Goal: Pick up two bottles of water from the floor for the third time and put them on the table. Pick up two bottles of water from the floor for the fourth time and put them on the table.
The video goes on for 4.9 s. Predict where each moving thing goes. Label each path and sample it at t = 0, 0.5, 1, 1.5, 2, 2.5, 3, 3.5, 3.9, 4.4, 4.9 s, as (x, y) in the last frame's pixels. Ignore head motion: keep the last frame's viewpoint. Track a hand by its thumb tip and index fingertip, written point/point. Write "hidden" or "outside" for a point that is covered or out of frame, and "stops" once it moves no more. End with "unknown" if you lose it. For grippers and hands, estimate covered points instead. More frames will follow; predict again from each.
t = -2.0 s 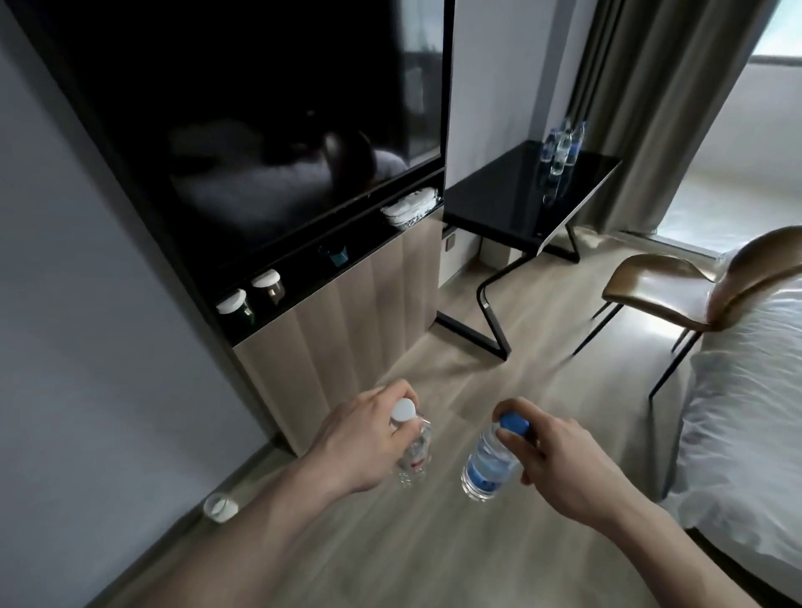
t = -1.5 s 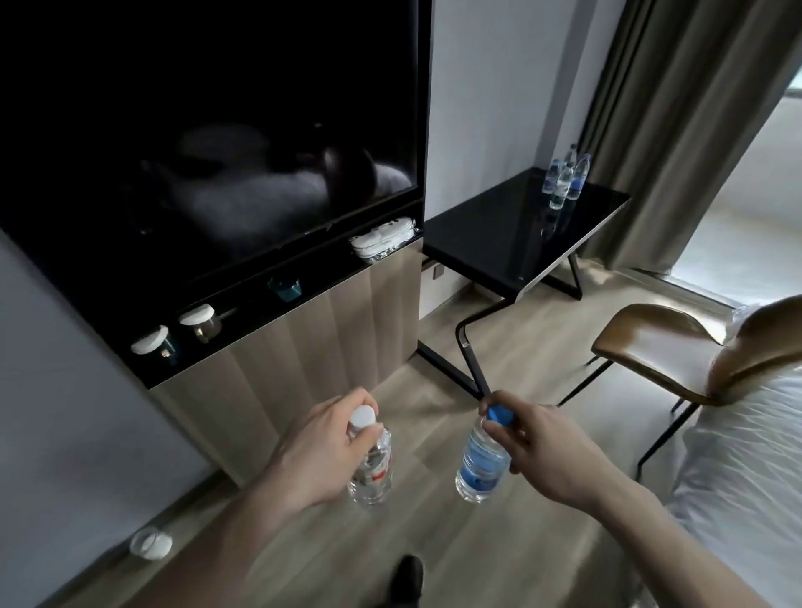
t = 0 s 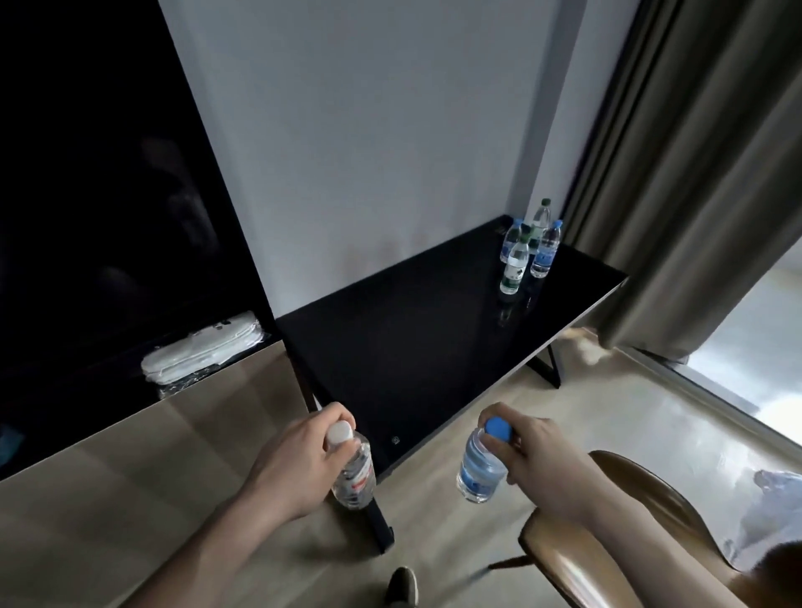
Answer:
white-capped water bottle: (351, 468) (400, 363) (418, 326) (424, 314) (445, 295) (451, 287) (447, 287) (447, 287) hidden hidden hidden
blue-capped water bottle: (482, 463) (490, 354) (488, 300) (470, 281) (478, 268) (481, 267) (483, 273) (483, 273) hidden hidden hidden
left hand: (354, 438)/(346, 434) (407, 335)/(400, 334) (419, 300)/(417, 299) (431, 287)/(429, 284) (450, 264)/(445, 265) (456, 256)/(451, 259) (455, 259)/(436, 254) (384, 351)/(360, 345) (265, 553)/(211, 563) outside unknown
right hand: (481, 434)/(484, 434) (493, 324)/(493, 322) (488, 274)/(488, 271) (473, 257)/(472, 257) (479, 248)/(475, 247) (484, 248)/(482, 246) (483, 237)/(475, 232) (406, 306)/(384, 300) (289, 444)/(249, 445) outside outside

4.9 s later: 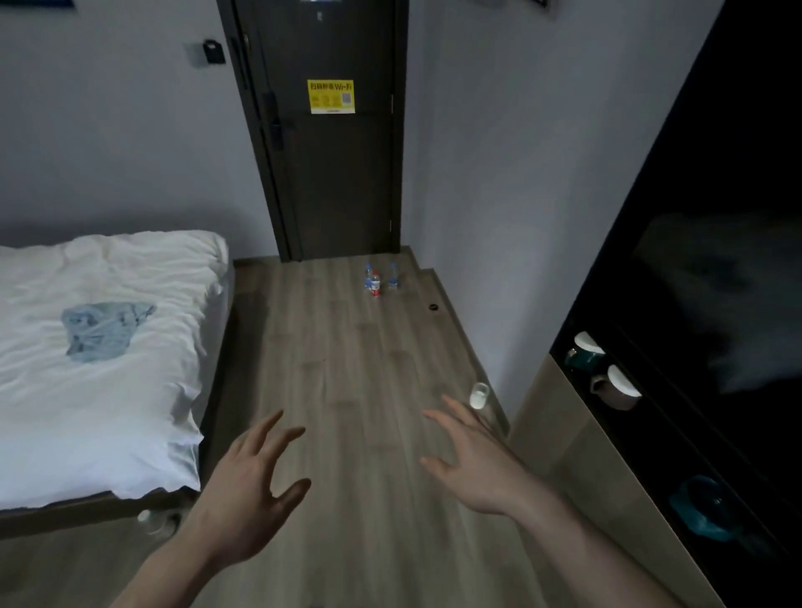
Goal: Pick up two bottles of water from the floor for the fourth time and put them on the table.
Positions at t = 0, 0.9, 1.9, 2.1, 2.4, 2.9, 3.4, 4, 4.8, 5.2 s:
blue-capped water bottle: (368, 276) (368, 276) (368, 276) (368, 276) (368, 276) (368, 276) (368, 276) (370, 275) (359, 216) (356, 177)
red-capped water bottle: (376, 285) (376, 285) (376, 285) (376, 285) (376, 285) (376, 285) (376, 285) (375, 284) (370, 232) (360, 191)
left hand: (309, 491)/(306, 433) (305, 254)/(308, 235) (320, 186)/(319, 179) (327, 182)/(329, 176) (337, 184)/(339, 181) (341, 184)/(344, 185) (356, 215)/(362, 216) (368, 263)/(372, 264) (357, 199)/(360, 200) (354, 158)/(356, 157)
right hand: (423, 460)/(425, 409) (359, 255)/(367, 240) (360, 180)/(365, 174) (363, 174)/(371, 170) (364, 180)/(373, 179) (368, 191)/(376, 193) (370, 219)/(378, 223) (370, 268)/(374, 269) (367, 209)/(371, 213) (359, 165)/(360, 166)

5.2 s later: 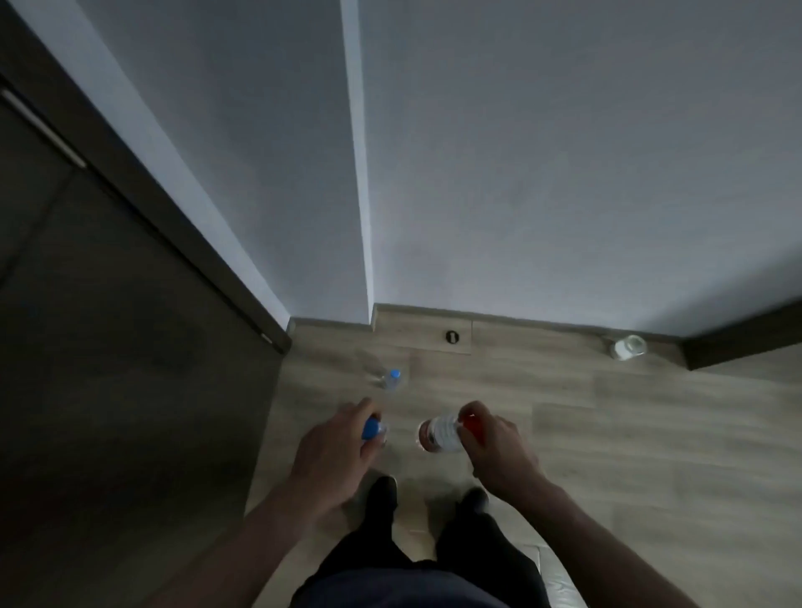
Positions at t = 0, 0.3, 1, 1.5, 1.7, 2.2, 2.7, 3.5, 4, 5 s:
blue-capped water bottle: (373, 430) (429, 423) outside outside outside outside outside outside outside outside
red-capped water bottle: (446, 434) (513, 462) outside outside outside outside outside outside outside outside
left hand: (386, 433)/(379, 424) (451, 444)/(447, 435) outside outside outside outside outside outside outside outside
right hand: (460, 428)/(461, 424) (527, 451)/(533, 448) outside outside outside outside outside outside outside outside

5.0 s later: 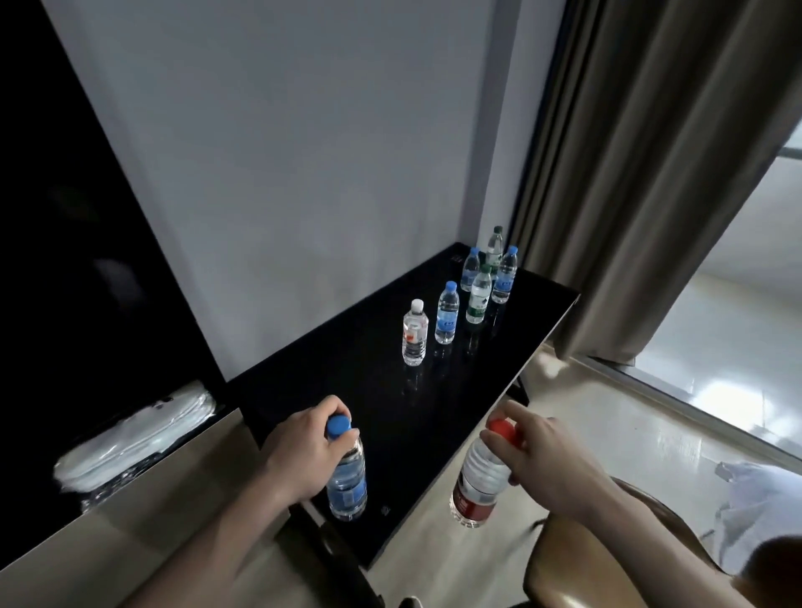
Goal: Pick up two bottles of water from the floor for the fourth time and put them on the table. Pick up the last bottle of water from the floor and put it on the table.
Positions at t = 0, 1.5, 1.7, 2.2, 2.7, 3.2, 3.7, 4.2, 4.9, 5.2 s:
blue-capped water bottle: (345, 470) (381, 335) (377, 335) (369, 326) (371, 321) (374, 317) (371, 316) (371, 316) (371, 316) hidden
red-capped water bottle: (484, 475) (470, 259) (459, 251) (435, 238) (420, 275) (420, 281) (413, 287) (413, 287) (413, 287) hidden
left hand: (357, 428)/(343, 426) (387, 291)/(381, 292) (385, 293)/(377, 294) (378, 287)/(369, 287) (379, 283)/(369, 282) (385, 279)/(367, 273) (400, 282)/(382, 273) (389, 333)/(368, 321) (366, 468)/(322, 473) outside
right hand: (483, 428)/(492, 429) (471, 221)/(473, 224) (464, 216)/(465, 218) (437, 201)/(438, 204) (418, 249)/(416, 248) (421, 255)/(417, 255) (425, 244)/(413, 242) (418, 299)/(398, 295) (375, 382)/(334, 382) (298, 504)/(237, 517)

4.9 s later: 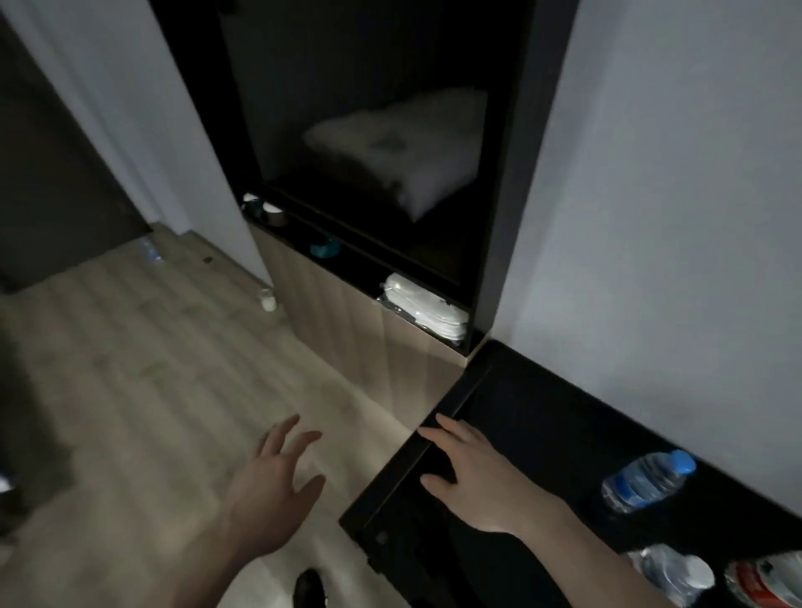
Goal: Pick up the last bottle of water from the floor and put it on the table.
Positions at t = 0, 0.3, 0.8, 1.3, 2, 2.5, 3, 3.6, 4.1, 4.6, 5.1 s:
left hand: (323, 476)/(321, 430) (181, 439)/(176, 399) (24, 372)/(19, 340) (25, 265)/(15, 245) outside outside outside outside (40, 161)/(47, 158) (69, 181)/(79, 180) (125, 224)/(135, 222)
right hand: (420, 473)/(418, 420) (280, 410)/(281, 368) (117, 343)/(126, 311) (92, 244)/(100, 227) (15, 193)/(20, 181) (14, 170)/(25, 161) (2, 149)/(12, 143) (16, 146)/(30, 141) (62, 148)/(78, 144) (94, 166)/(108, 163) (126, 214)/(138, 211)

